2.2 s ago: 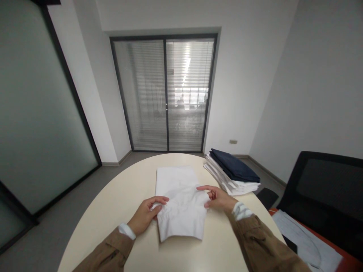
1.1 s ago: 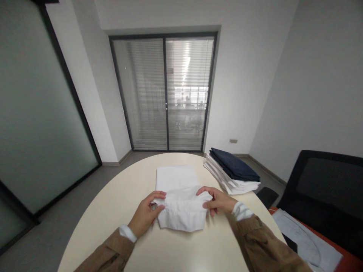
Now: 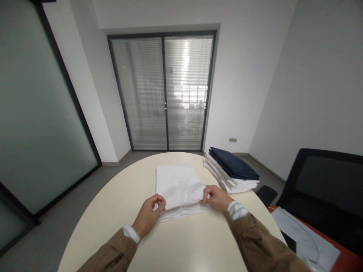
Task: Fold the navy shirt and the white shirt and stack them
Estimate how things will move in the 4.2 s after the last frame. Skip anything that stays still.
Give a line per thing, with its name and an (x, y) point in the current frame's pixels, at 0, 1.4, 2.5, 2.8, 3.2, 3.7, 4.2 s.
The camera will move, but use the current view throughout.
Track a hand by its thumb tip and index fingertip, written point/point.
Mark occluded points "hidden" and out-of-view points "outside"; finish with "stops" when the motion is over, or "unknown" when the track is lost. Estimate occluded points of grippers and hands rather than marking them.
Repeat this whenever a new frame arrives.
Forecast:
white shirt: (180, 192) (174, 199) (175, 214) (176, 212) (180, 212) stops
left hand: (167, 202)/(166, 206) (172, 203)/(177, 201) (169, 189)/(166, 179) (167, 187)/(160, 179) (161, 185)/(152, 176) (161, 183)/(159, 175) (163, 189)/(162, 181)
right hand: (201, 202)/(205, 204) (181, 215)/(176, 201) (176, 187)/(178, 177) (184, 183)/(190, 175) (193, 184)/(193, 173) (193, 193)/(191, 181) (195, 194)/(193, 177)

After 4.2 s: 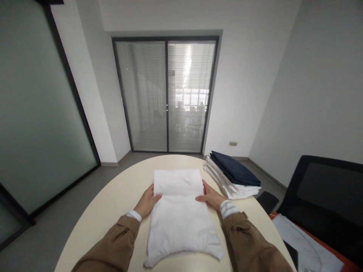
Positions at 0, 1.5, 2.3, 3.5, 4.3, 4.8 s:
white shirt: (180, 215) (179, 217) (177, 219) (177, 222) (191, 204) (218, 182)
left hand: (164, 194)/(163, 185) (158, 197)/(163, 194) (173, 213)/(174, 197) (160, 200)/(160, 195) (157, 192)/(160, 191) (166, 208)/(166, 198)
right hand: (197, 199)/(194, 182) (205, 201)/(201, 203) (178, 212)/(174, 196) (193, 206)/(200, 191) (210, 196)/(207, 184) unknown

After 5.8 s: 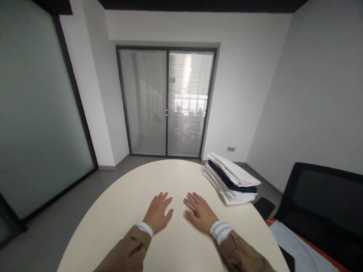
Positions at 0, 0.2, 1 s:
right hand: (187, 212)/(185, 200) (186, 219)/(184, 202) (203, 192)/(200, 186)

